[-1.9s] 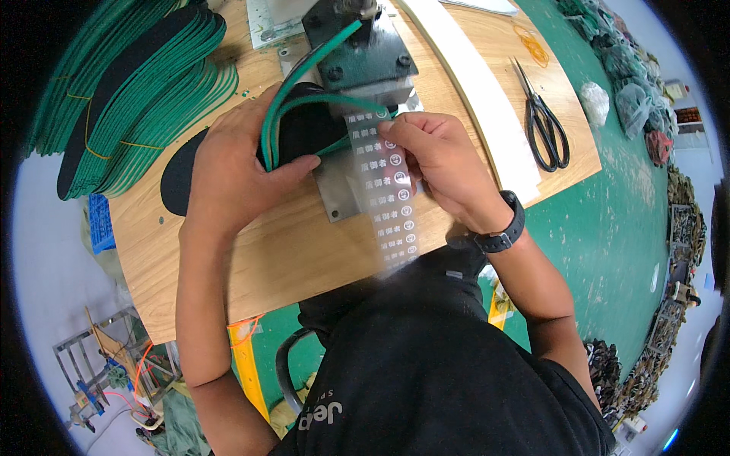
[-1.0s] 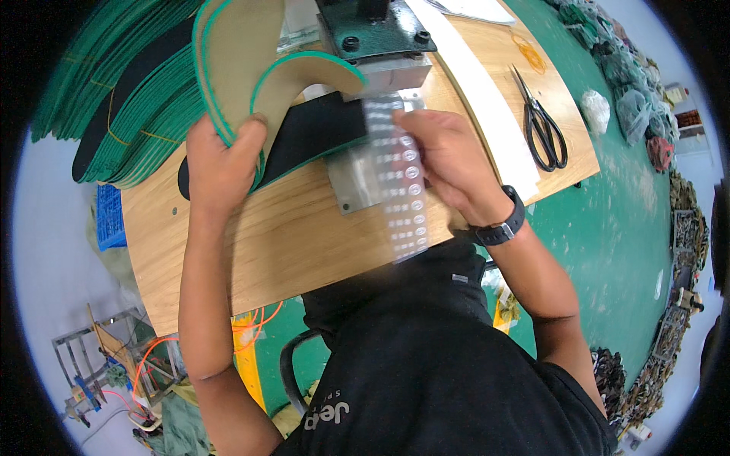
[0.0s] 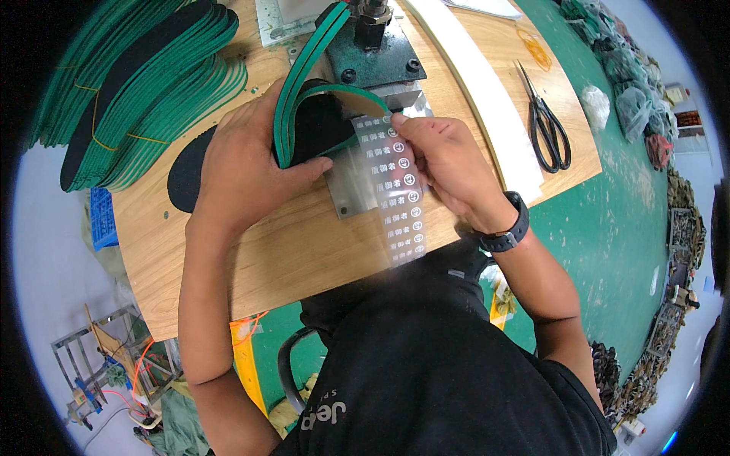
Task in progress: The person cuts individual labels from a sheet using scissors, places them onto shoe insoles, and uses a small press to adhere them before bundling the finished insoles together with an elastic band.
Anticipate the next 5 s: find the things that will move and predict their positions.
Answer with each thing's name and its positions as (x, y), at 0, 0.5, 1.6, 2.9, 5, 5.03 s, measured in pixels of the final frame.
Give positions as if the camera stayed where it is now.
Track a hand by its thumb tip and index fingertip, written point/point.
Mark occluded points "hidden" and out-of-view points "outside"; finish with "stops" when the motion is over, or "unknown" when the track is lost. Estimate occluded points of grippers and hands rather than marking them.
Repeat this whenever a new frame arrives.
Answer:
stack of black and green insoles: (283, 137) (266, 130) (290, 134) (271, 132) (286, 134) (278, 133)
clear strip of white logo labels: (392, 182) (431, 175) (397, 184) (395, 187) (416, 186) (418, 184)
left hand: (310, 156)/(292, 85) (282, 135)/(275, 116) (306, 154)/(290, 87) (283, 144)/(268, 104) (287, 150)/(271, 99) (279, 143)/(268, 103)
right hand: (397, 119)/(395, 151) (432, 129)/(425, 146) (392, 126)/(390, 147) (389, 123)/(391, 148) (416, 127)/(414, 148) (419, 127)/(417, 148)

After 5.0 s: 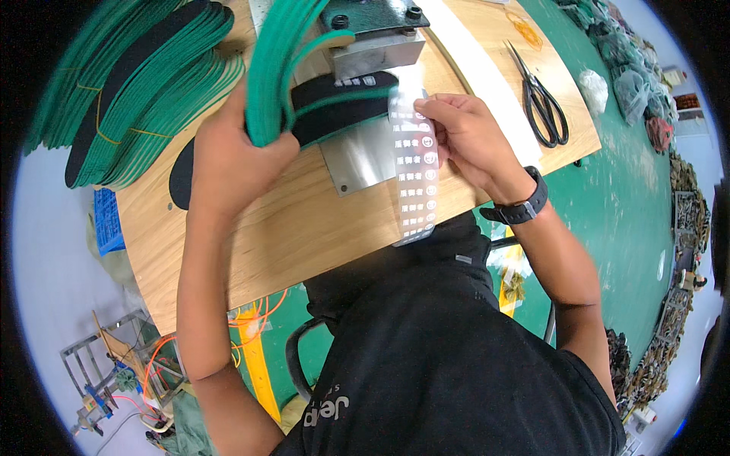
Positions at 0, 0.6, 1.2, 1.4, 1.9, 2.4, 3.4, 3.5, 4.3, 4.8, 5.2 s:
stack of black and green insoles: (274, 120) (234, 128) (291, 117) (294, 116) (238, 121) (227, 135) (289, 119) (287, 120) (248, 128) (225, 132) (227, 132)
clear strip of white logo labels: (414, 162) (387, 164) (384, 166) (390, 167) (406, 164) (386, 167) (388, 169) (388, 168) (387, 175) (389, 171) (388, 166)
left hand: (274, 128)/(262, 92) (236, 121)/(231, 108) (289, 142)/(257, 71) (301, 148)/(268, 64) (248, 129)/(240, 111) (236, 129)/(227, 121) (294, 153)/(263, 72) (295, 153)/(259, 72) (252, 139)/(238, 95) (228, 133)/(217, 118) (233, 129)/(220, 116)
right hand: (411, 106)/(411, 126) (379, 112)/(393, 135) (381, 108)/(393, 140) (386, 109)/(394, 141) (402, 117)/(409, 138) (378, 114)/(391, 138) (381, 115)/(393, 143) (382, 118)/(394, 144) (391, 104)/(400, 131) (378, 115)/(393, 143) (380, 114)/(393, 140)

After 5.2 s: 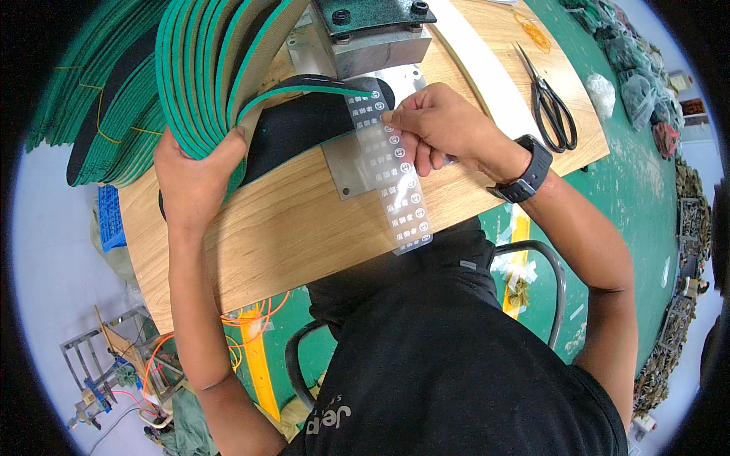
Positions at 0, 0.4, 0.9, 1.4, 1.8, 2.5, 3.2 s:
stack of black and green insoles: (228, 131) (227, 133) (239, 134) (246, 153) (247, 193) (266, 210) (570, 86)
clear strip of white logo labels: (392, 169) (394, 171) (392, 170) (482, 140) stops
left hand: (234, 128)/(221, 115) (234, 134)/(219, 119) (242, 135)/(229, 124) (212, 172)/(191, 107) (239, 249)/(196, 186) (142, 227)/(123, 190) (109, 146)/(89, 105)
right hand: (385, 115)/(398, 142) (384, 117)/(397, 143) (388, 119)/(396, 141) (492, 11)/(492, 8) (252, 222)/(212, 183) (296, 232)/(286, 174) (573, 80)/(578, 78)

